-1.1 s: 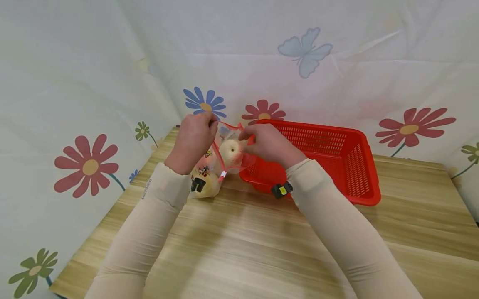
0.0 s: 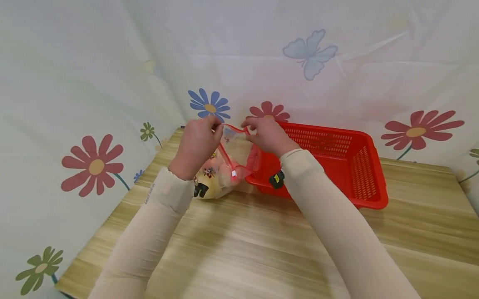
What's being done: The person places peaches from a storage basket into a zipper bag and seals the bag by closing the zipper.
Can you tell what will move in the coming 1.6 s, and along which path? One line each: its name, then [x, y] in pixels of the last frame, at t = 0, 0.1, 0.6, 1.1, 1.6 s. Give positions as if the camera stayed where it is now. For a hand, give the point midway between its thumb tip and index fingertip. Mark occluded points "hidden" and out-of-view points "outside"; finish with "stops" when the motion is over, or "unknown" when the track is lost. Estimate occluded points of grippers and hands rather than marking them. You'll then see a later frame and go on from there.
clear cartoon-printed zipper bag with red seal: [225, 164] [225, 165] [229, 162] [222, 158] [218, 155]
pink and yellow peach: [229, 174] [229, 175] [225, 173] [222, 171] [218, 169]
left hand: [219, 128] [220, 129] [227, 158] [227, 177] [203, 169]
right hand: [239, 135] [239, 134] [240, 132] [238, 131] [235, 121]

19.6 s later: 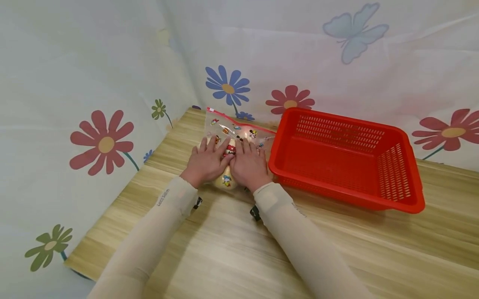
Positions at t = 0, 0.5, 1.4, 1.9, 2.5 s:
left hand: [227, 146] [221, 153] [212, 145] stops
right hand: [230, 147] [225, 157] [215, 149] [215, 150] [216, 145]

